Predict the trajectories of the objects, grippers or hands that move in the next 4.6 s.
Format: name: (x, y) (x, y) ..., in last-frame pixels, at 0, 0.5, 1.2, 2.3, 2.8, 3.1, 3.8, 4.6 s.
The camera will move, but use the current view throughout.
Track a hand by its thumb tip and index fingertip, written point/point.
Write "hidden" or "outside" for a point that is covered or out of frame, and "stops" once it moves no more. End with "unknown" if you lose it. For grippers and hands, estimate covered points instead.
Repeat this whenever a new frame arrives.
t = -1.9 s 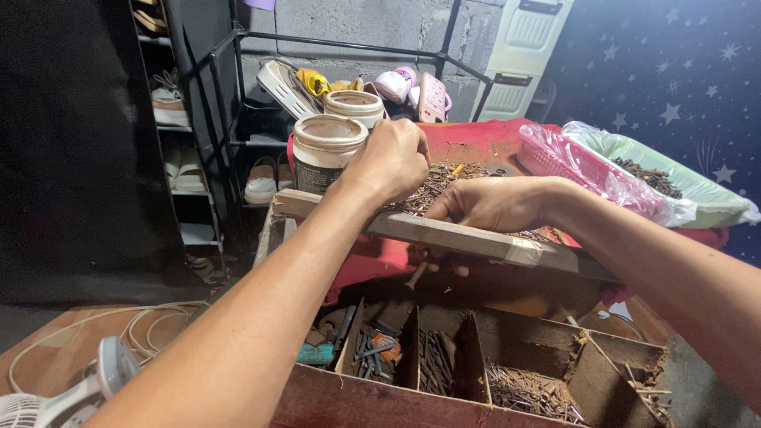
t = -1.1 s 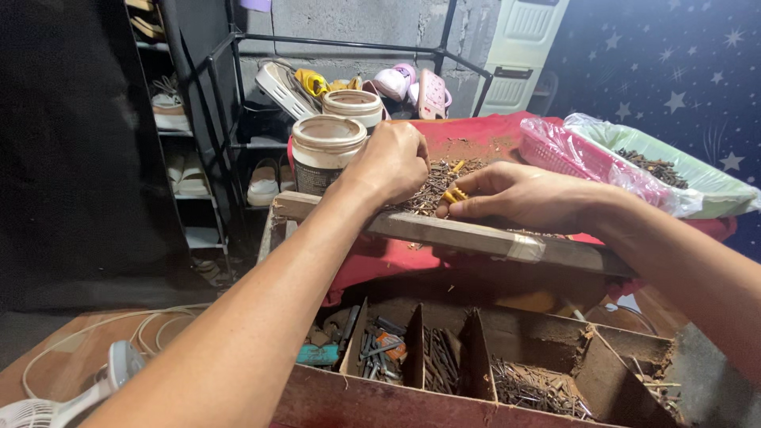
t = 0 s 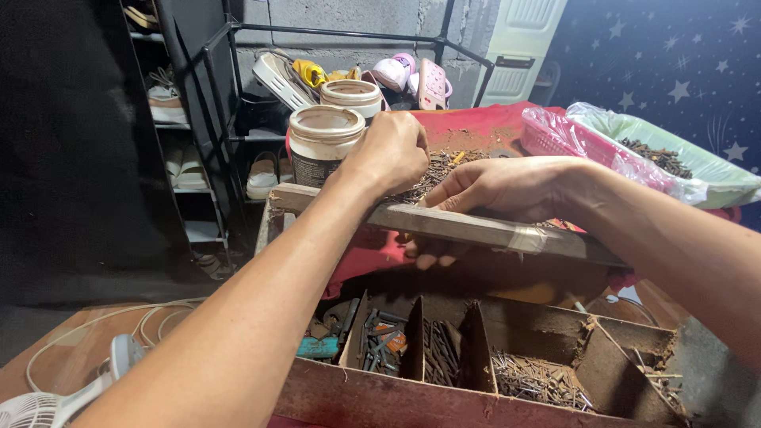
yellow wall plug: hidden hidden hidden hidden hidden hidden (426, 174) (429, 208)
left hand: (410, 156)/(424, 155) (417, 161)/(422, 154) (412, 128)/(420, 134) (382, 106)/(414, 107) (387, 111)/(414, 111) (390, 108)/(414, 107) (413, 132)/(428, 137) (387, 165)/(384, 154)
right hand: (430, 218)/(412, 241) (429, 170)/(405, 233) (422, 207)/(396, 179) (395, 206)/(371, 196) (391, 169)/(411, 162) (369, 182)/(363, 157) (446, 181)/(446, 179) (429, 243)/(407, 245)

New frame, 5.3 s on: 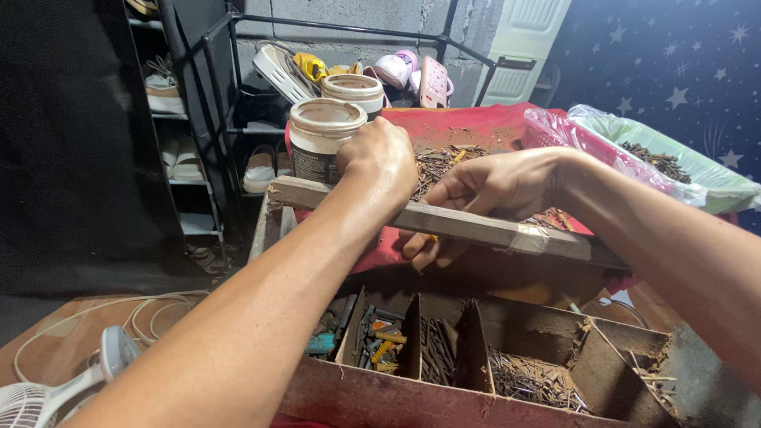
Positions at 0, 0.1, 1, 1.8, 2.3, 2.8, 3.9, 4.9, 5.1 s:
yellow wall plug: (433, 239) (433, 245) (396, 318) stops
left hand: (391, 169)/(385, 154) (389, 168)/(384, 154) (394, 162)/(394, 158) (420, 162)/(422, 158) (407, 170)/(410, 164) (407, 180)/(413, 171) (400, 174)/(401, 167) (403, 177)/(404, 166) (402, 171)/(406, 163)
right hand: (451, 239)/(404, 238) (460, 236)/(405, 240) (451, 216)/(414, 237) (439, 166)/(440, 174) (454, 134)/(453, 137) (373, 101)/(369, 93) (500, 160)/(499, 156) (503, 138)/(493, 131) (512, 159)/(506, 147)

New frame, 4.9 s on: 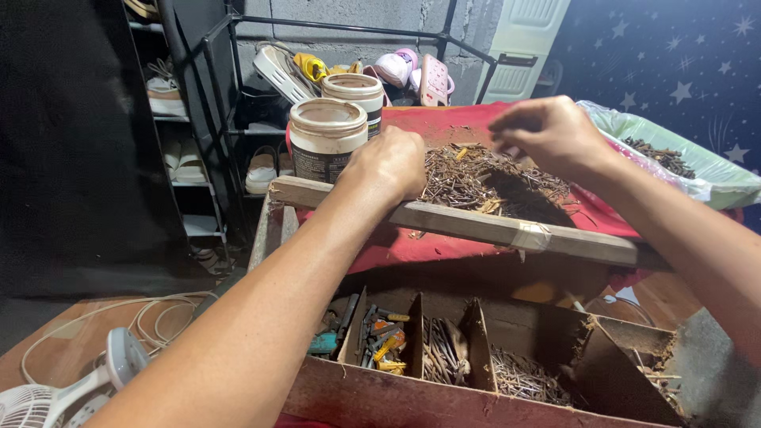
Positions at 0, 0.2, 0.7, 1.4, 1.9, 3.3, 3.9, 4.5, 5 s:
left hand: (403, 176)/(404, 165) (401, 171)/(406, 162) (441, 185)/(472, 161) (439, 172)/(444, 169) (432, 172)/(439, 163) (434, 174)/(439, 168) (459, 141)/(451, 138) (447, 140)/(454, 137) (442, 150)/(433, 145)
right hand: (503, 136)/(493, 129) (512, 157)/(506, 145) (504, 174)/(494, 160) (512, 163)/(502, 155) (472, 179)/(469, 167) (503, 158)/(506, 154) (485, 152)/(486, 147) (481, 175)/(468, 170) (480, 122)/(479, 126)

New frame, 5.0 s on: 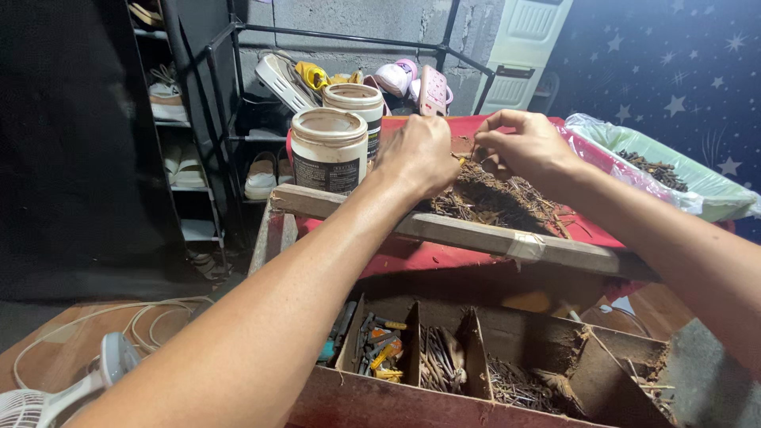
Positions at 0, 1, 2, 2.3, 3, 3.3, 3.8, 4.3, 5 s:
left hand: (440, 161)/(430, 156) (427, 170)/(422, 158) (426, 166)/(423, 158) (428, 169)/(422, 159) (436, 160)/(442, 159) (440, 168)/(450, 160) (450, 179)/(452, 176) (464, 170)/(461, 163) (452, 159)/(451, 153)
right hand: (477, 134)/(475, 138) (400, 76)/(393, 77) (391, 102)/(389, 92) (472, 125)/(474, 133) (587, 133)/(594, 127) (511, 183)/(507, 175) (475, 211)/(472, 202) (478, 172)/(484, 164) (484, 209)/(473, 201)

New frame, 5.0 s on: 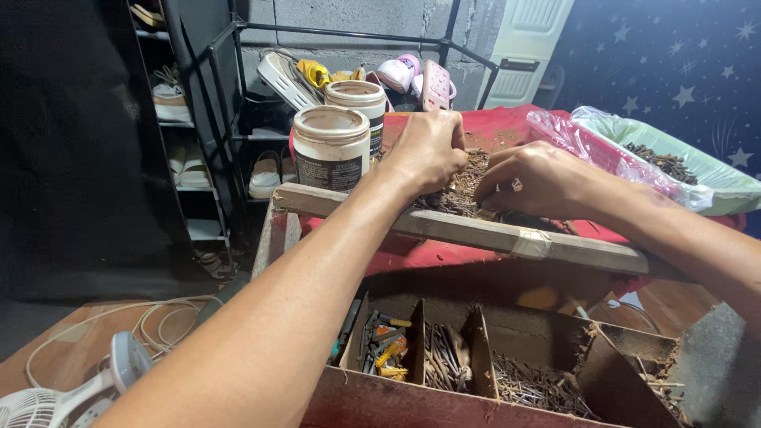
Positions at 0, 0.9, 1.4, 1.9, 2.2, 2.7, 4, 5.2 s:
left hand: (457, 155)/(456, 150) (454, 169)/(464, 164) (469, 174)/(466, 166) (459, 150)/(454, 151) (463, 156)/(457, 153) (418, 142)/(433, 142) (432, 142)/(443, 139) (457, 140)/(450, 141)
right hand: (489, 206)/(478, 198) (484, 197)/(486, 189) (484, 178)/(489, 168) (488, 163)/(491, 151) (488, 164)/(483, 167) (491, 168)/(501, 166) (458, 193)/(456, 182) (463, 152)/(464, 163)

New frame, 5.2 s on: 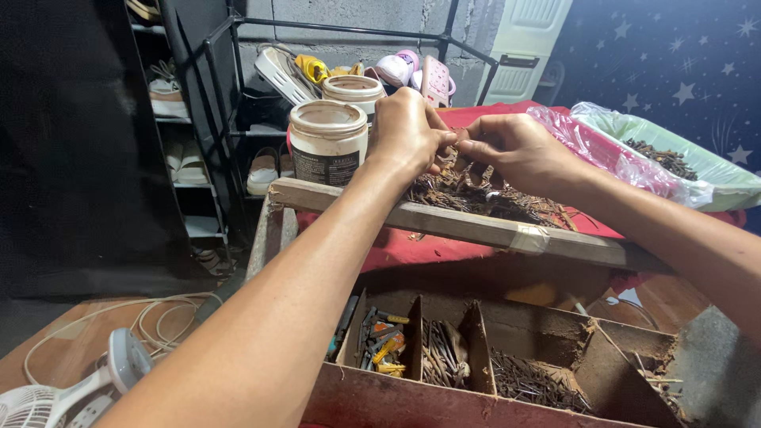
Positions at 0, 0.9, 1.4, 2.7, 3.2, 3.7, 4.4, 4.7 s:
left hand: (453, 135)/(446, 136) (368, 70)/(372, 84) (326, 86)/(333, 88) (434, 148)/(443, 148) (429, 184)/(434, 168) (446, 154)/(446, 150) (444, 142)/(442, 138) (427, 140)/(445, 138)
right hand: (459, 147)/(460, 158) (485, 173)/(486, 169) (487, 193)/(482, 183) (490, 173)/(489, 160) (472, 195)/(468, 186) (477, 154)/(479, 153) (483, 189)/(480, 167) (494, 175)/(488, 166)

